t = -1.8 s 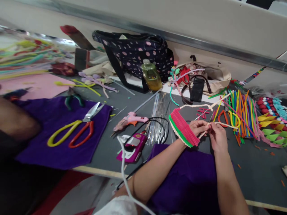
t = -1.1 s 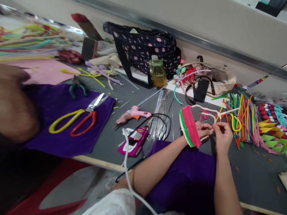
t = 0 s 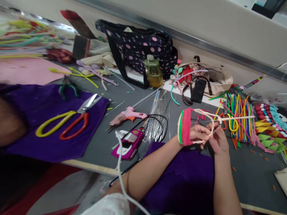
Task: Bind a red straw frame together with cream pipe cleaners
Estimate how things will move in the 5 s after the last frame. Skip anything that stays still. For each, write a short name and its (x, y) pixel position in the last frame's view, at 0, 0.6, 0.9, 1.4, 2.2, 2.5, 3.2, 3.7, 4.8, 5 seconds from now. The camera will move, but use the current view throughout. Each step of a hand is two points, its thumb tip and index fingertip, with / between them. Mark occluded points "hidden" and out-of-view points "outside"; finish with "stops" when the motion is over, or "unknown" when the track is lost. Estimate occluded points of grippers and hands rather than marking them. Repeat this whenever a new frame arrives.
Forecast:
red and green frame with cream pipe cleaners: (188, 126) (191, 128) (191, 126) (188, 125) (184, 123) (186, 125) (190, 128) (187, 124) (184, 121) (185, 123)
left hand: (209, 139)/(211, 139) (212, 141)/(213, 140) (211, 141)/(213, 140) (209, 139)/(211, 139) (207, 123)/(206, 122) (208, 126)/(209, 124) (208, 131)/(212, 131) (210, 136)/(212, 134) (207, 124)/(207, 122) (209, 126)/(209, 124)
right hand: (218, 127)/(214, 129) (210, 129)/(212, 125) (213, 127)/(212, 124) (214, 126)/(212, 123) (213, 126)/(212, 128) (212, 128)/(212, 131) (212, 125)/(213, 127) (213, 129)/(209, 123) (229, 125)/(227, 128) (229, 124)/(225, 124)

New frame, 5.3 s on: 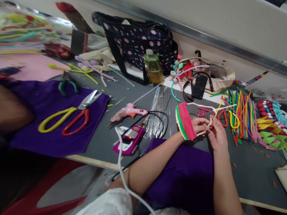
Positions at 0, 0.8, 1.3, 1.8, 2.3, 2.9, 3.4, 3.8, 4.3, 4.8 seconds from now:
left hand: (212, 128)/(212, 126) (210, 123)/(207, 126) (210, 124)/(210, 126) (209, 124)/(209, 125) (209, 124)/(210, 126) (213, 129)/(212, 130) (211, 128)/(211, 128) (207, 121)/(207, 122) (205, 117)/(204, 119) (209, 122)/(208, 122)
right hand: (215, 121)/(213, 118) (212, 121)/(212, 123) (212, 122)/(211, 124) (217, 124)/(216, 124) (216, 122)/(215, 126) (213, 123)/(211, 122) (212, 123)/(211, 123) (218, 123)/(217, 124) (216, 129)/(215, 125) (218, 125)/(218, 125)

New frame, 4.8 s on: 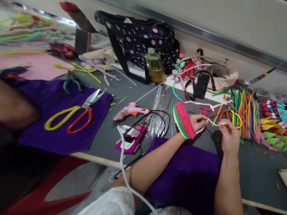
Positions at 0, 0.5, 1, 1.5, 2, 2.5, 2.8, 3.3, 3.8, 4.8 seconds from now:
red and green frame with cream pipe cleaners: (186, 119) (192, 123) (188, 121) (186, 119) (186, 118) (186, 119) (186, 119) (187, 120) (187, 121) (191, 124)
left hand: (211, 122)/(210, 122) (214, 130)/(214, 131) (213, 129)/(213, 129) (211, 125)/(211, 126) (208, 118)/(207, 117) (210, 120)/(209, 118) (209, 117)/(208, 118) (210, 119)/(209, 120) (212, 123)/(211, 122) (217, 131)/(215, 131)
right hand: (220, 124)/(220, 125) (216, 125)/(216, 121) (215, 124)/(213, 122) (225, 122)/(221, 122) (225, 123)/(222, 125) (223, 121)/(223, 119) (215, 124)/(214, 123) (216, 124)/(215, 123) (215, 122)/(213, 121) (214, 123)/(216, 119)

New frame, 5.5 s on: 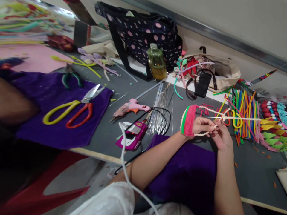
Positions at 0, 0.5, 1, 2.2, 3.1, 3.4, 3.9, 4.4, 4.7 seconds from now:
left hand: (215, 128)/(215, 129) (210, 117)/(208, 118) (213, 122)/(211, 123) (218, 131)/(216, 131) (213, 121)/(212, 120) (212, 122)/(213, 123) (215, 127)/(216, 127) (218, 132)/(218, 133) (217, 131)/(218, 131)

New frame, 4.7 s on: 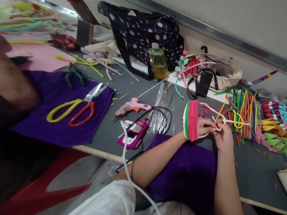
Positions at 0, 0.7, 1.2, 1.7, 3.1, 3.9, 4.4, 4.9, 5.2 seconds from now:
red and green frame with cream pipe cleaners: (193, 120) (190, 119) (191, 121) (187, 119) (193, 118) (212, 98) (213, 98) (218, 97) (219, 96)
left hand: (218, 131)/(218, 130) (215, 126)/(215, 126) (215, 130)/(216, 132) (213, 120)/(211, 121) (213, 129)/(215, 130) (202, 112)/(205, 109) (201, 108)/(202, 110) (206, 113)/(202, 108) (207, 114)/(202, 108)
right hand: (219, 123)/(218, 122) (215, 121)/(215, 124) (217, 122)/(217, 123) (215, 122)/(217, 126) (239, 122)/(236, 125) (222, 121)/(223, 123) (219, 122)/(220, 124) (210, 122)/(212, 121) (211, 121)/(214, 122)

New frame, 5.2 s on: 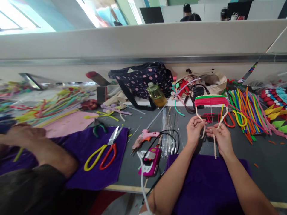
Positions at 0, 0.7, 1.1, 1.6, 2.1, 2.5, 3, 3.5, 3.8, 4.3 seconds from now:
red and green frame with cream pipe cleaners: (211, 103) (209, 103) (208, 104) (214, 102) (212, 101) (214, 101) (215, 101) (215, 100) (215, 99) (210, 101)
left hand: (206, 122)/(201, 117) (202, 121)/(198, 117) (199, 119)/(197, 117) (205, 122)/(207, 123) (206, 124)/(206, 125) (207, 126)/(207, 124) (208, 124)/(206, 125) stops

